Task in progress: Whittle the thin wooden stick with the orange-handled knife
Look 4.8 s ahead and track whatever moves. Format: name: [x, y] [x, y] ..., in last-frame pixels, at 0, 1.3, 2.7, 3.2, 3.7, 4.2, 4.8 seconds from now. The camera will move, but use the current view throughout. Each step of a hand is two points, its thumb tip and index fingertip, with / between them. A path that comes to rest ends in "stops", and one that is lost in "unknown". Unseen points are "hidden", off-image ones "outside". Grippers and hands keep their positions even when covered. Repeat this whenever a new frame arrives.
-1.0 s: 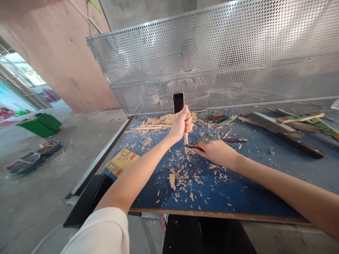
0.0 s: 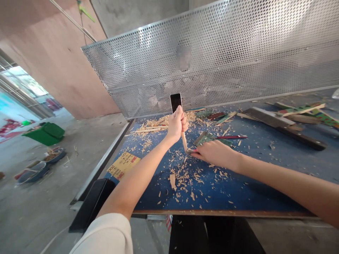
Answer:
thin wooden stick: [183, 134] [197, 125] [190, 129] [190, 128] [191, 130] [188, 129] [193, 130]
orange-handled utility knife: [197, 152] [214, 126] [223, 115] [226, 114] [209, 126] [212, 128] [209, 127]
left hand: [181, 103]/[179, 118] [204, 124]/[198, 135] [193, 131]/[191, 137] [191, 131]/[188, 135] [193, 133]/[189, 136] [191, 133]/[188, 131] [195, 131]/[194, 139]
right hand: [194, 154]/[203, 155] [209, 126]/[209, 128] [217, 112]/[223, 125] [219, 109]/[224, 123] [204, 123]/[214, 135] [204, 127]/[213, 134] [207, 128]/[210, 131]

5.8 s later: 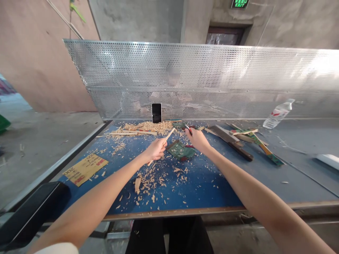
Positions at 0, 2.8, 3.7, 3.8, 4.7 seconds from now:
orange-handled utility knife: [190, 131] hidden [179, 148] [179, 148] [176, 152]
left hand: [167, 140]/[163, 146] [163, 135]/[164, 140] [159, 136]/[161, 136] stops

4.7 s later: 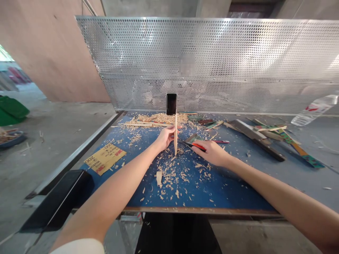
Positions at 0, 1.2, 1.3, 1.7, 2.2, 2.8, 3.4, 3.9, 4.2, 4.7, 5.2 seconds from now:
thin wooden stick: [176, 134] [176, 134] [176, 134] [177, 135] [179, 136] [189, 132] [191, 132] stops
orange-handled utility knife: [198, 146] [198, 148] [198, 148] [199, 147] [199, 147] [204, 136] stops
left hand: [177, 129]/[181, 128] [178, 129]/[180, 128] [178, 129]/[180, 128] [179, 131]/[180, 128] [181, 135]/[183, 129] [194, 133]/[195, 135] [195, 133]/[195, 138] [194, 133]/[193, 141] [194, 134]/[193, 140] [196, 134]/[192, 142] [197, 134]/[195, 140]
right hand: [193, 148]/[195, 151] [193, 150]/[189, 149] [193, 150]/[189, 149] [194, 149]/[191, 146] [195, 149]/[191, 148] [199, 136]/[199, 137] [197, 138]/[205, 144] [198, 137]/[205, 143] stops

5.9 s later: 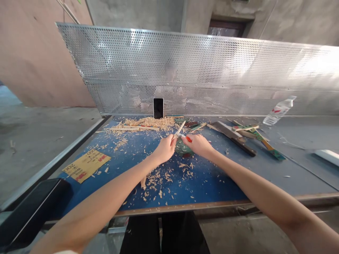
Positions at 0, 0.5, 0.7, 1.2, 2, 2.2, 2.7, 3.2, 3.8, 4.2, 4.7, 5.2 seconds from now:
thin wooden stick: [176, 135] [177, 135] [177, 134] [177, 135] [176, 135] [180, 139] [177, 137] [178, 135] [176, 136] [182, 140] [180, 137] [183, 140]
orange-handled utility knife: [189, 139] [189, 138] [189, 138] [190, 134] [191, 135] [199, 128] [192, 136] [193, 134] [194, 132] [209, 125] [194, 134] [202, 129]
left hand: [178, 139]/[175, 144] [180, 137]/[178, 143] [181, 136]/[179, 143] [180, 135]/[181, 140] [178, 135]/[178, 142] [181, 140]/[181, 146] [180, 140]/[176, 142] [181, 137]/[178, 141] [179, 139]/[175, 143] [184, 145]/[180, 148] [182, 142]/[183, 143] [183, 145]/[181, 150]
right hand: [183, 138]/[189, 145] [183, 137]/[189, 144] [183, 137]/[189, 143] [185, 134]/[190, 138] [184, 134]/[191, 138] [194, 128]/[199, 134] [187, 134]/[194, 140] [187, 133]/[193, 137] [187, 132]/[194, 137] [202, 122]/[206, 132] [186, 134]/[189, 130] [193, 126]/[197, 131]

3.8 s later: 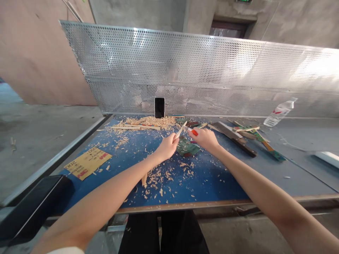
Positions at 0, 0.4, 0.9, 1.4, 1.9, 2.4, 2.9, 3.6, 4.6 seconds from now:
thin wooden stick: [177, 135] [183, 140] [181, 137] [184, 139] [183, 134] [180, 132] [175, 129] [175, 134] [177, 135]
orange-handled utility knife: [194, 132] [209, 125] [195, 134] [203, 128] [205, 127] [203, 128] [203, 129] [189, 141] [188, 140]
left hand: [180, 138]/[176, 142] [185, 144]/[181, 147] [183, 141]/[183, 142] [184, 144]/[182, 149] [182, 139]/[182, 134] [178, 135]/[178, 131] [167, 124]/[164, 132] [183, 137]/[181, 140] [183, 139]/[178, 141]
right hand: [188, 131]/[195, 137] [203, 122]/[207, 132] [187, 133]/[190, 130] [194, 126]/[197, 131] [196, 125]/[202, 133] [195, 125]/[200, 135] [195, 125]/[196, 133] [181, 142]/[186, 147] [187, 137]/[189, 146]

